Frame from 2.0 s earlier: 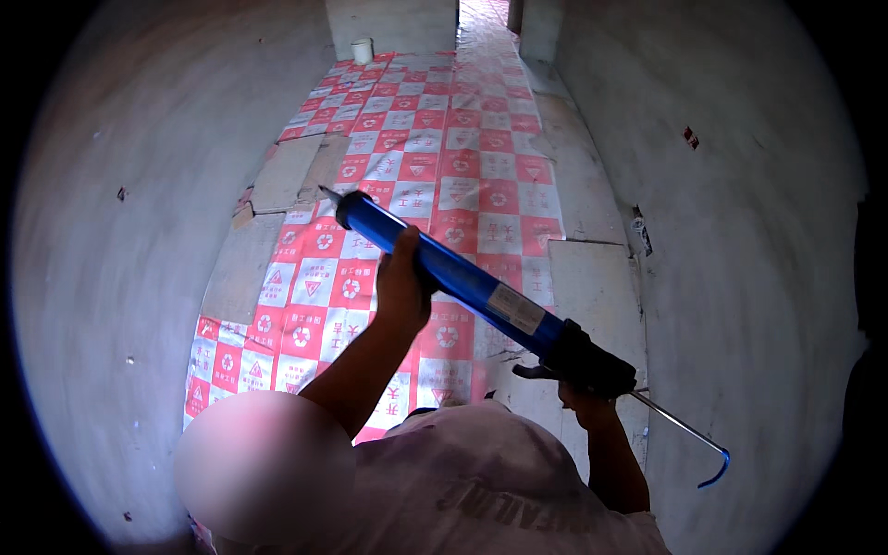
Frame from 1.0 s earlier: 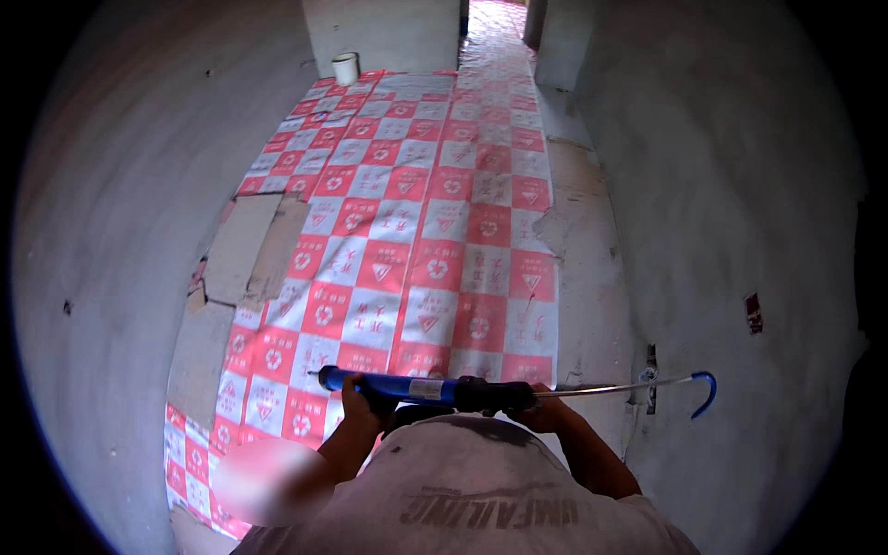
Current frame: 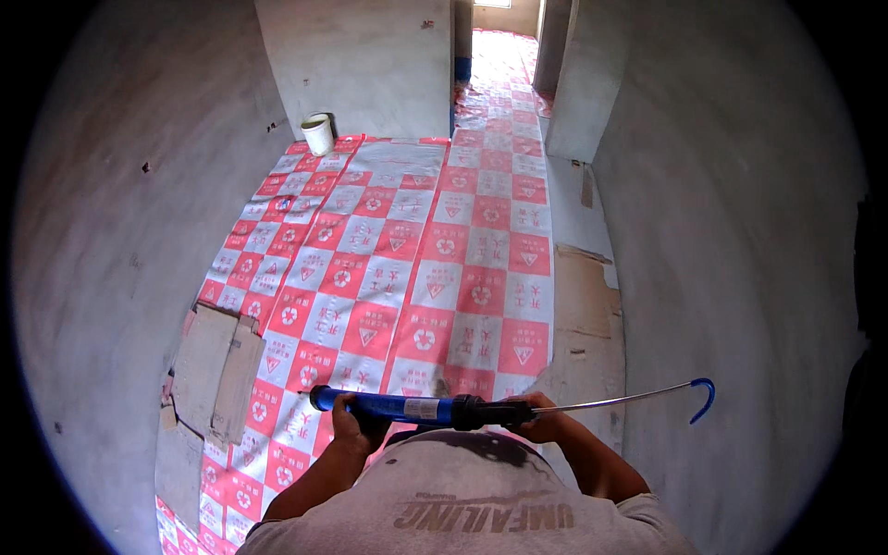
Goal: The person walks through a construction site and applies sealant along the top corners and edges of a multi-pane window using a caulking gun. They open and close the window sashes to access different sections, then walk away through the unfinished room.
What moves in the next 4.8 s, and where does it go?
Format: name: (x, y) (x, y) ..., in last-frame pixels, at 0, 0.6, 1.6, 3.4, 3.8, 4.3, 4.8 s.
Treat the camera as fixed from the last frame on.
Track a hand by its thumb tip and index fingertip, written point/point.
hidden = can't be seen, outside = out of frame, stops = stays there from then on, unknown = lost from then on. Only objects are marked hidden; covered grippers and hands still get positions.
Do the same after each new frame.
blue caulking gun: (447, 411) (525, 203) (510, 86) (513, 45) (537, 43) (567, 47) (600, 57)
left hand: (350, 392)/(368, 389) (469, 163)/(481, 173) (478, 71)/(483, 77) (500, 48)/(504, 52) (533, 46)/(532, 49) (564, 47)/(564, 51) (597, 57)/(598, 60)
right hand: (508, 425)/(498, 413) (557, 236)/(554, 228) (528, 94)/(527, 94) (526, 38)/(525, 39) (543, 37)/(544, 38) (573, 44)/(573, 44) (605, 55)/(606, 58)

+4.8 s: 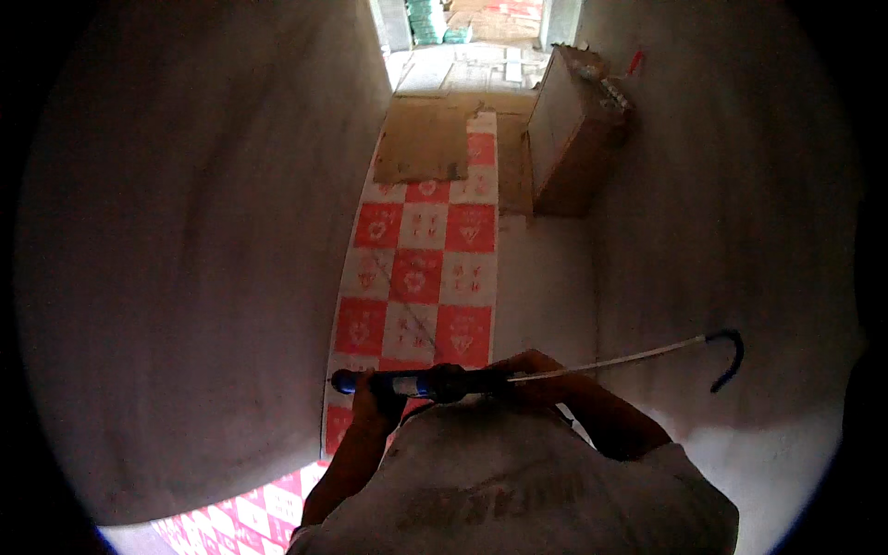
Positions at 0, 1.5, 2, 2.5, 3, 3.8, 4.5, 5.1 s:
blue caulking gun: (425, 384) (475, 35) (474, 11) outside outside (618, 18) (658, 76) (681, 105)
left hand: (369, 369)/(387, 369) (448, 30)/(449, 39) (454, 16)/(458, 22) outside/(495, 2) outside/(528, 0) (599, 14)/(598, 14) (607, 39)/(606, 40) (695, 59)/(693, 59)
right hand: (499, 393)/(486, 377) (499, 33)/(496, 31) (497, 3)/(496, 5) outside outside (610, 16)/(610, 16) (655, 73)/(654, 76) (670, 92)/(669, 96)

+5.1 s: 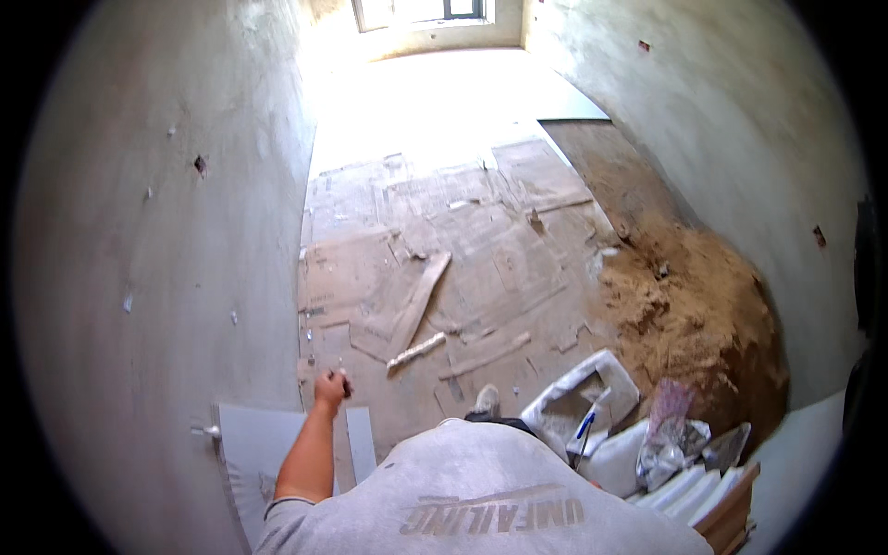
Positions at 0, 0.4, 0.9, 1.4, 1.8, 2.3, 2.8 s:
blue caulking gun: (576, 458) (571, 337) (573, 241) (556, 183) (541, 133) (522, 104) (510, 86)
left hand: (345, 373)/(346, 382) (374, 399)/(371, 401) (422, 200)/(418, 207) (407, 189)/(403, 192) (410, 162)/(407, 166) (429, 66)/(430, 69) (418, 100)/(416, 104)
right hand: (573, 495)/(579, 493) (582, 351)/(588, 352) (578, 251)/(585, 254) (560, 188)/(563, 191) (543, 142)/(548, 143) (523, 104)/(528, 105) (513, 86)/(514, 88)

